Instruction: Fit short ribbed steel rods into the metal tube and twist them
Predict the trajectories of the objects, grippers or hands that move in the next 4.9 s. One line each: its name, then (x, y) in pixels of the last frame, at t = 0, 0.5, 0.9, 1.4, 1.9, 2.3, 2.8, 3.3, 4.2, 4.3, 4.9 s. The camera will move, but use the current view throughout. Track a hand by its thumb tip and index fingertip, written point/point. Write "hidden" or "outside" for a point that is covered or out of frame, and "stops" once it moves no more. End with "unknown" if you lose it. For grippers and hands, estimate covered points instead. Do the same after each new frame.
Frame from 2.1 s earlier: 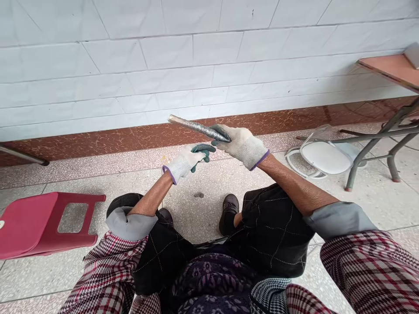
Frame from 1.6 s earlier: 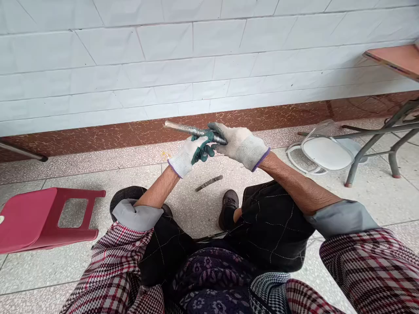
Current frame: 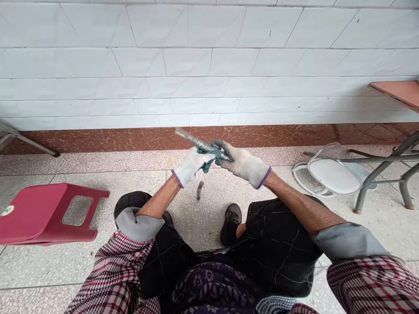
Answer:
long wire-wrapped rod: (203, 145) (206, 145) (207, 137) (205, 142) (207, 147) (206, 147) (207, 150) (206, 150) (226, 152) (227, 154) (222, 147)
short bent wire-wrapped rod: (200, 190) (201, 193) (198, 195) (199, 192) (197, 194) (199, 189) (199, 189) (200, 184) (217, 168) (219, 174) (206, 172)
left hand: (215, 156)/(213, 158) (216, 155)/(212, 156) (215, 155)/(212, 158) (215, 154)/(210, 155) (216, 154)/(206, 158) (214, 154)/(208, 158) (217, 157)/(210, 162) (215, 158)/(210, 158) (225, 149)/(223, 151) (226, 151)/(224, 153) (216, 141)/(217, 146)
right hand: (217, 163)/(214, 146) (219, 159)/(217, 143) (218, 154)/(216, 140) (217, 158)/(211, 153) (217, 162)/(215, 163) (218, 162)/(215, 148) (218, 164)/(212, 156) (219, 165)/(215, 161) (236, 158)/(231, 162) (238, 159)/(235, 165) (232, 158)/(229, 151)

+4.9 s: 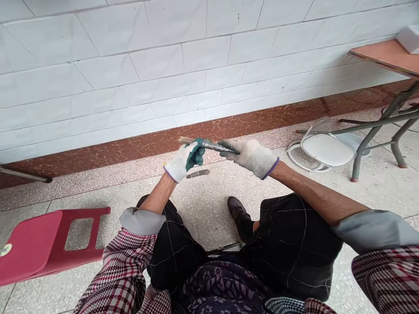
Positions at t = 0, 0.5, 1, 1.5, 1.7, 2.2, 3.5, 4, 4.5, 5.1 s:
long wire-wrapped rod: (209, 146) (206, 143) (213, 139) (220, 173) (213, 154) (205, 117) (220, 123) (236, 123) (219, 120) (209, 111)
short bent wire-wrapped rod: (198, 174) (201, 177) hidden hidden hidden (186, 162) (186, 172) (187, 139) (175, 155) (187, 163)
left hand: (202, 141)/(204, 145) (200, 146)/(195, 149) (200, 156)/(202, 155) (198, 166)/(203, 163) (205, 161)/(209, 159) (183, 132)/(199, 141) (202, 158)/(202, 155) (195, 147)/(194, 144) (184, 142)/(184, 143) (175, 149)/(170, 138)
right hand: (222, 155)/(217, 149) (219, 156)/(216, 149) (223, 152)/(221, 146) (236, 177)/(232, 173) (229, 168)/(225, 165) (213, 137)/(210, 134) (234, 154)/(220, 147) (240, 136)/(241, 133) (236, 157)/(221, 150) (220, 137)/(218, 130)

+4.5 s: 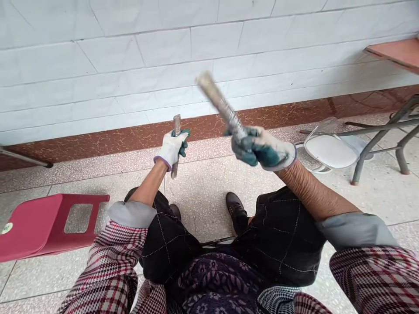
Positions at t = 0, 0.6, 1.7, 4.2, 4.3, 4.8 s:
long wire-wrapped rod: (224, 108) (215, 99) (211, 150) (203, 159) (200, 151) (188, 136)
short bent wire-wrapped rod: (176, 146) (188, 154) (186, 191) (197, 197) (194, 198) (189, 200)
left hand: (187, 132)/(187, 133) (177, 139)/(172, 128) (203, 154)/(204, 155) (186, 150)/(190, 148) (186, 149)/(190, 147) (184, 157)/(187, 155)
right hand: (239, 147)/(224, 140) (224, 127)/(222, 121) (226, 160)/(222, 155) (219, 168)/(215, 161) (213, 162)/(209, 156) (199, 146)/(197, 140)

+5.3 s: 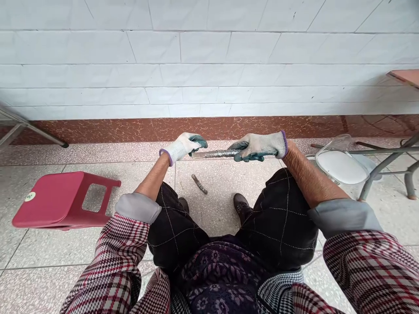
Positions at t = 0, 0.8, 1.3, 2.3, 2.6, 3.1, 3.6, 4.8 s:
long wire-wrapped rod: (219, 154) (228, 131) (235, 142) (232, 135) (224, 122) (229, 156) (230, 118) hidden
short bent wire-wrapped rod: (199, 184) (206, 183) (210, 188) (206, 186) (206, 185) (198, 179) hidden (214, 178)
left hand: (201, 146)/(204, 146) (224, 149)/(222, 149) (220, 146)/(223, 148) (218, 150)/(224, 150) (218, 154)/(227, 152) (207, 151)/(213, 150) unknown
right hand: (236, 163)/(231, 159) (239, 143)/(236, 136) (251, 152)/(239, 145) (245, 152)/(243, 149) (233, 140)/(233, 138) (238, 154)/(236, 153) (239, 138)/(234, 135) unknown

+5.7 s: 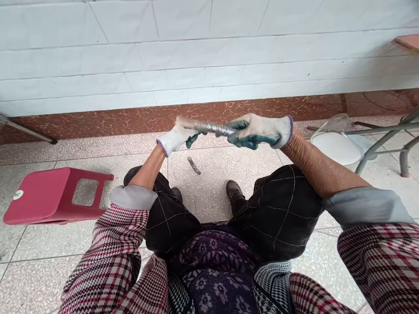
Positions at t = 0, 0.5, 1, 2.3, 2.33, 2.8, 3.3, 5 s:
long wire-wrapped rod: (209, 127) (209, 115) (210, 130) (211, 92) (213, 89) (214, 123) (214, 141) (203, 108)
short bent wire-wrapped rod: (194, 166) (192, 175) (192, 163) (197, 170) (198, 171) (200, 178) (188, 174) (198, 173)
left hand: (198, 134)/(205, 134) (204, 141)/(209, 141) (201, 132)/(204, 133) (206, 136)/(211, 138) (206, 136)/(211, 137) (199, 135)/(202, 135) (201, 134)/(203, 136) (205, 135)/(210, 136)
right hand: (227, 141)/(222, 138) (222, 125)/(222, 121) (227, 143)/(223, 140) (219, 115)/(218, 113) (219, 113)/(219, 110) (227, 133)/(224, 129) (234, 148)/(228, 143) (214, 127)/(216, 128)

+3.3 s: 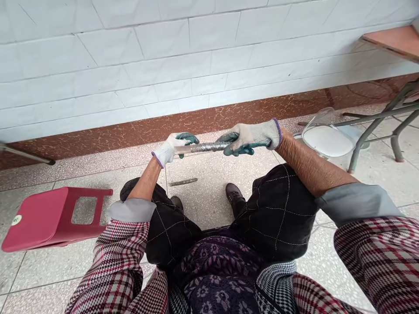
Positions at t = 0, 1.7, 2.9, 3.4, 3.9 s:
long wire-wrapped rod: (204, 147) (191, 117) (196, 107) (203, 104) (199, 139)
short bent wire-wrapped rod: (184, 182) (194, 180) (191, 186) (200, 177) (185, 187)
right hand: (223, 153)/(219, 149) (203, 135)/(205, 135) (206, 126)/(204, 125) (213, 121)/(211, 116) (217, 150)/(212, 147)

